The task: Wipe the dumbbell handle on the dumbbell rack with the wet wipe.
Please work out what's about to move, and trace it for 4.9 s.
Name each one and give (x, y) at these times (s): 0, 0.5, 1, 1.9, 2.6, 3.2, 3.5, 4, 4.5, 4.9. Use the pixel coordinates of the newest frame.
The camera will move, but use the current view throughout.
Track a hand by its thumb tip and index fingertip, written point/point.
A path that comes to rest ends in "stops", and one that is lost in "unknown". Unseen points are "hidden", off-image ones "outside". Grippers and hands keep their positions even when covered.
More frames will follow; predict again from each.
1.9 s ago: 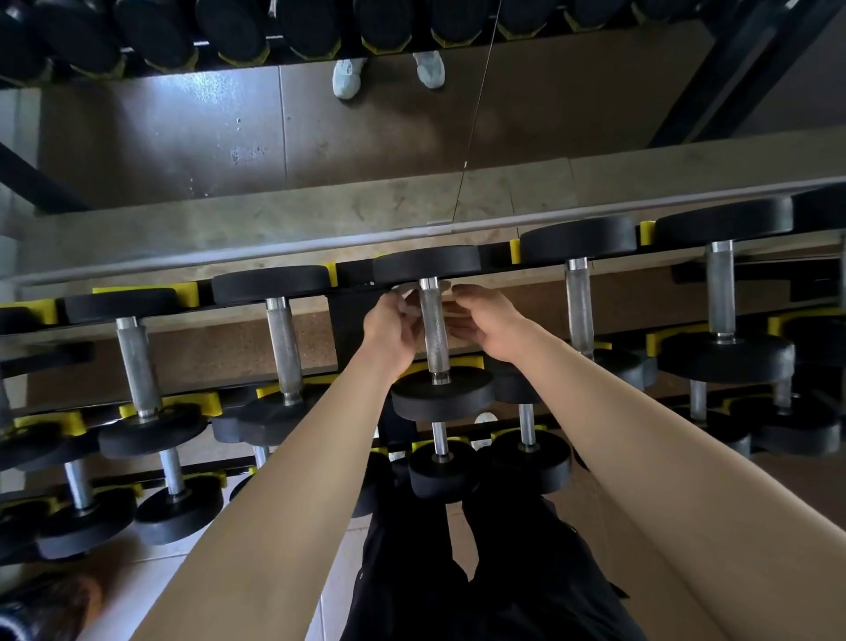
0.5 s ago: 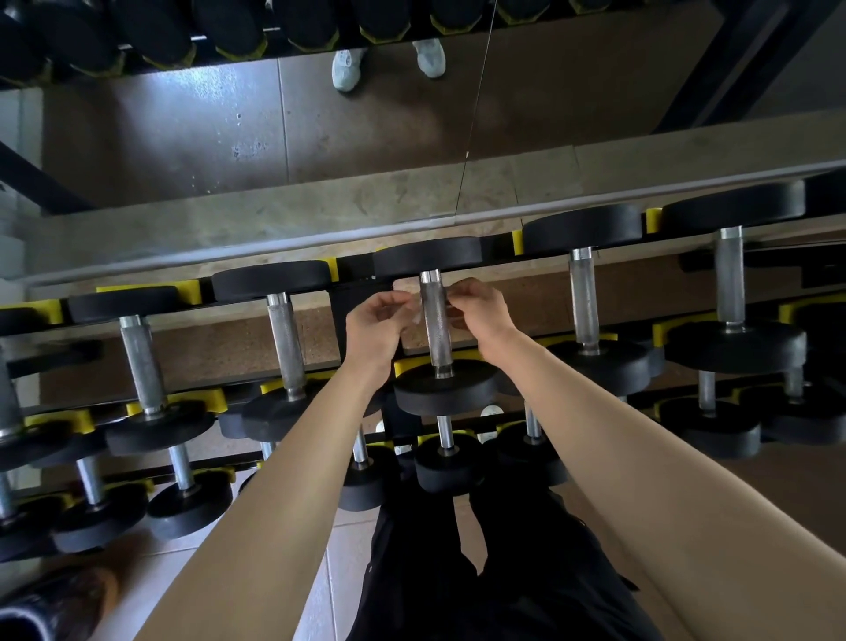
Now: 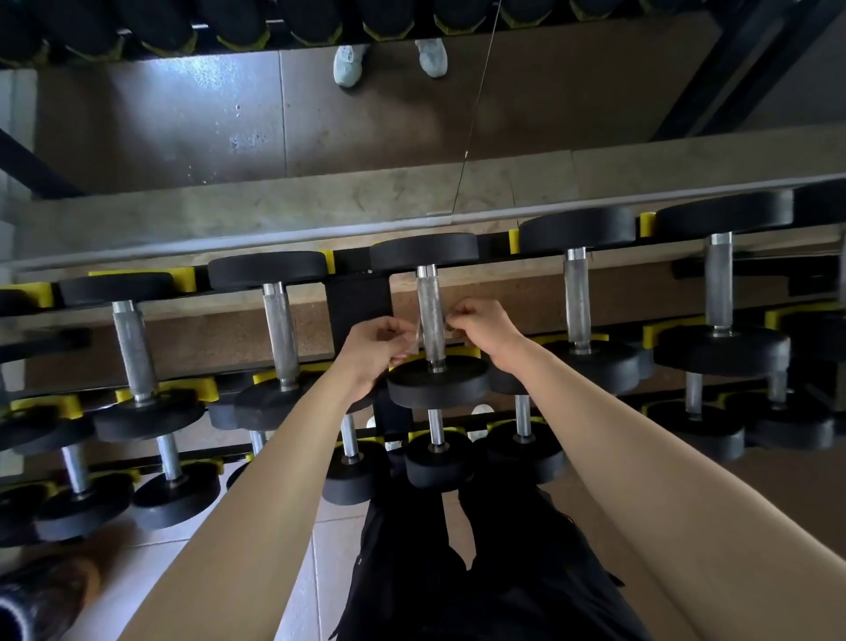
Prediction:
small white wet wipe: (420, 330) (428, 363) (431, 360) (575, 402) (587, 286) (566, 306) (567, 279) (601, 304) (586, 329) (589, 292)
left hand: (413, 344)/(415, 337) (417, 368)/(414, 359) (421, 378)/(425, 368) (579, 400)/(570, 395) (590, 286)/(579, 281) (570, 315)/(559, 305) (569, 287)/(556, 281) (592, 312)/(591, 306) (579, 336)/(569, 307) (578, 338)/(574, 308)
right hand: (449, 320)/(444, 322) (448, 356)/(452, 363) (449, 359)/(449, 362) (580, 404)/(587, 390) (632, 376)/(627, 350) (630, 373)/(628, 353) (629, 371)/(627, 354) (604, 303)/(603, 292) (595, 329)/(586, 328) (595, 298)/(582, 286)

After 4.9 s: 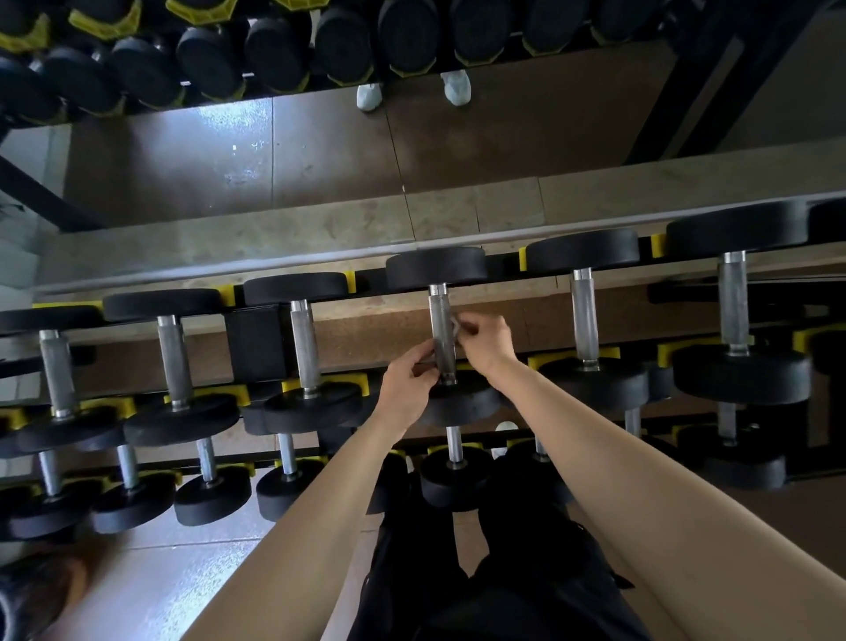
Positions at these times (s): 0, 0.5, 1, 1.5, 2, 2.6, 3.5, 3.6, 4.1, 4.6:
small white wet wipe: (457, 325) (452, 328) (448, 323) (447, 298) (429, 309) (447, 315) (436, 292) (439, 291) (438, 296) (453, 320)
left hand: (433, 369)/(437, 340) (457, 365)/(448, 315) (440, 326)/(437, 322) (413, 295)/(419, 306) (403, 302)/(411, 305) (437, 322)/(439, 321) (414, 295)/(418, 295) (413, 298)/(419, 295) (413, 304)/(413, 307) (422, 328)/(419, 331)
right hand: (460, 331)/(454, 319) (448, 334)/(460, 334) (465, 322)/(463, 317) (480, 290)/(483, 291) (452, 311)/(453, 307) (460, 314)/(455, 303) (456, 293)/(451, 298) (463, 292)/(458, 297) (463, 294)/(459, 302) (479, 320)/(477, 325)

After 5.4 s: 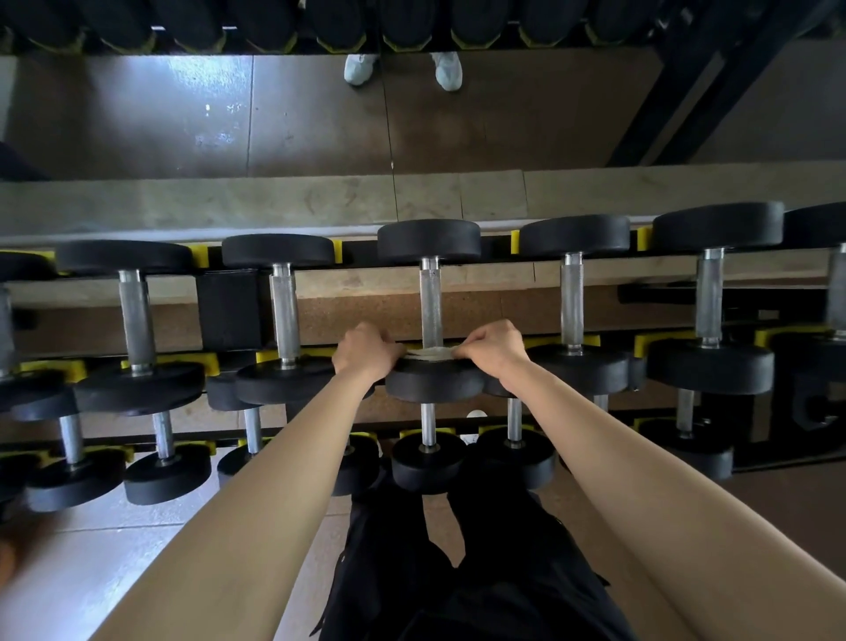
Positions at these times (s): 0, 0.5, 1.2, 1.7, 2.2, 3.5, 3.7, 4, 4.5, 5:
small white wet wipe: (432, 353) (441, 351) (454, 276) (442, 265) (416, 269) (433, 330) (441, 343) (430, 354) (434, 354) (492, 329)
left hand: (399, 347)/(392, 351) (413, 349)/(404, 353) (414, 280)/(430, 283) (420, 266)/(431, 273) (409, 270)/(408, 273) (404, 334)/(402, 350) (408, 349)/(410, 360) (406, 358)/(403, 374) (424, 356)/(430, 365) (489, 322)/(492, 322)
right hand: (455, 351)/(460, 354) (471, 346)/(470, 351) (465, 278)/(464, 274) (439, 268)/(433, 265) (446, 275)/(443, 266) (456, 329)/(454, 327) (471, 342)/(463, 344) (445, 352)/(443, 352) (440, 354)/(438, 358) (486, 359)/(483, 339)

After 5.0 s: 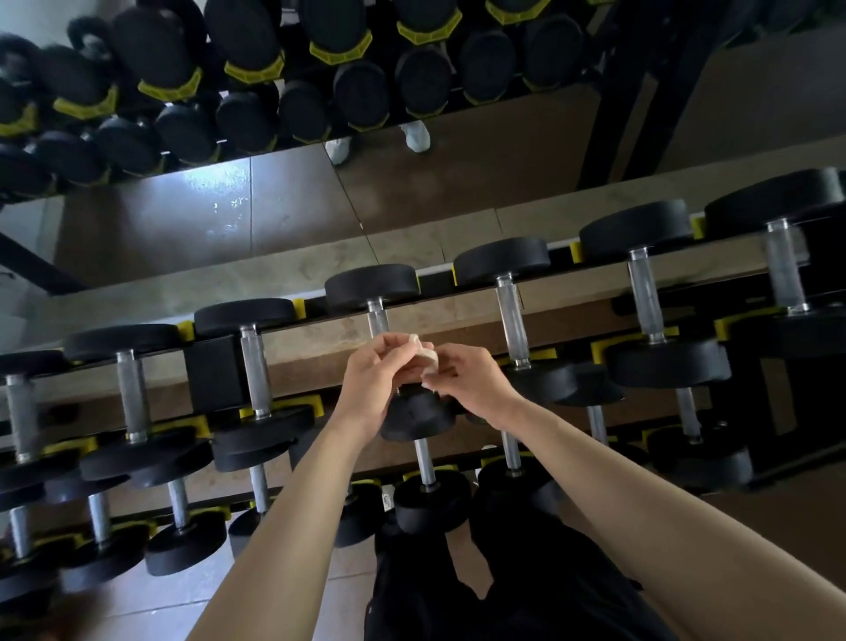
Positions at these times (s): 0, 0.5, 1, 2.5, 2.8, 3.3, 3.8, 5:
small white wet wipe: (423, 354) (505, 342) (499, 308) (527, 319) (532, 310) (523, 335) (517, 308) (498, 284)
left hand: (413, 347)/(420, 348) (500, 347)/(509, 340) (501, 314)/(492, 313) (514, 339)/(504, 326) (512, 341)/(508, 328) (512, 345)/(510, 308) (521, 313)/(515, 307) (491, 291)/(486, 291)
right hand: (424, 383)/(420, 365) (507, 347)/(506, 344) (523, 348)/(529, 323) (528, 320)/(528, 321) (531, 314)/(532, 309) (535, 342)/(522, 333) (534, 316)/(532, 311) (507, 283)/(507, 283)

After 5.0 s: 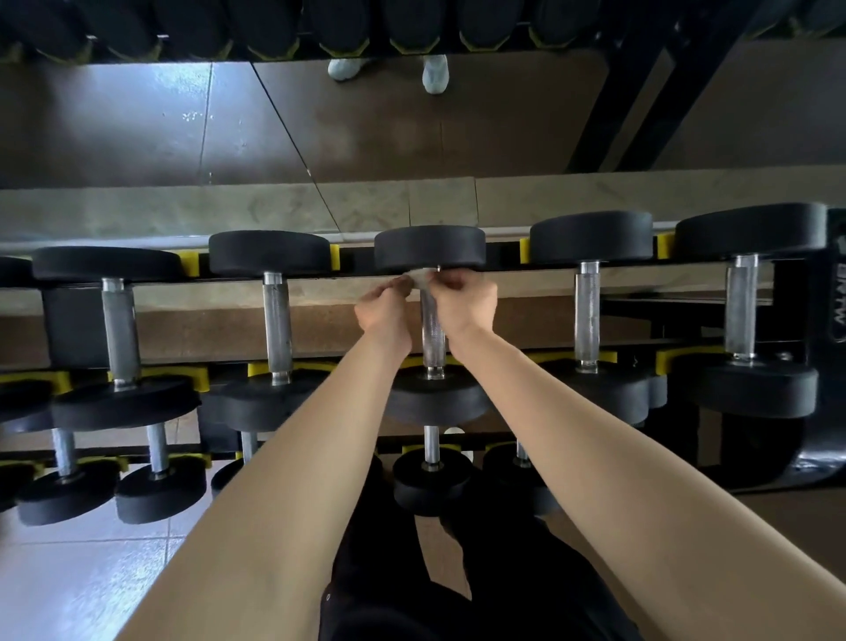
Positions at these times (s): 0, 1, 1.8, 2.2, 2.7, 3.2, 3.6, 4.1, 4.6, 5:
small white wet wipe: (422, 276) (425, 305) (424, 360) (423, 370) (435, 356) (415, 298) (420, 280) (446, 278) (443, 275) (446, 288)
left hand: (413, 282)/(406, 282) (404, 308)/(405, 311) (405, 353)/(395, 358) (407, 363)/(393, 371) (417, 352)/(417, 362) (400, 299)/(398, 295) (419, 279)/(424, 278) (423, 279)/(423, 277) (418, 280)/(422, 277) (413, 290)/(422, 289)
right hand: (430, 277)/(433, 276) (442, 303)/(445, 306) (438, 363)/(443, 368) (436, 368)/(442, 372) (450, 353)/(456, 354) (460, 306)/(456, 298) (445, 285)/(444, 281) (448, 284)/(452, 278) (447, 282)/(453, 272) (453, 292)/(446, 284)

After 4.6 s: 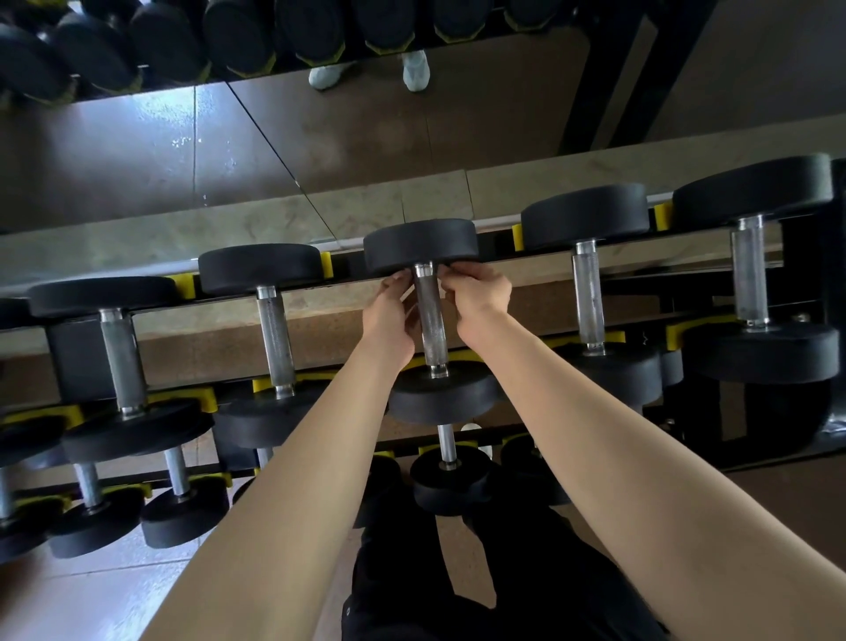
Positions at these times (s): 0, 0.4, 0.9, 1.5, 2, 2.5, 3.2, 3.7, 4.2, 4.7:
small white wet wipe: (436, 271) (440, 284) (442, 308) (439, 362) (439, 370) (422, 368) (487, 391) (576, 340) (577, 286) (583, 332)
left hand: (411, 278)/(415, 275) (407, 289)/(416, 287) (407, 312)/(412, 314) (420, 353)/(425, 373) (425, 366)/(430, 369) (392, 379)/(408, 373) (479, 400)/(480, 381) (579, 355)/(569, 341) (580, 281)/(571, 283) (577, 334)/(575, 330)
right hand: (441, 277)/(445, 267) (448, 287)/(440, 280) (457, 314)/(452, 309) (455, 358)/(454, 357) (455, 370)/(453, 370) (427, 368)/(424, 371) (505, 390)/(496, 383) (639, 330)/(630, 327) (628, 305)/(623, 303) (627, 315)/(621, 303)

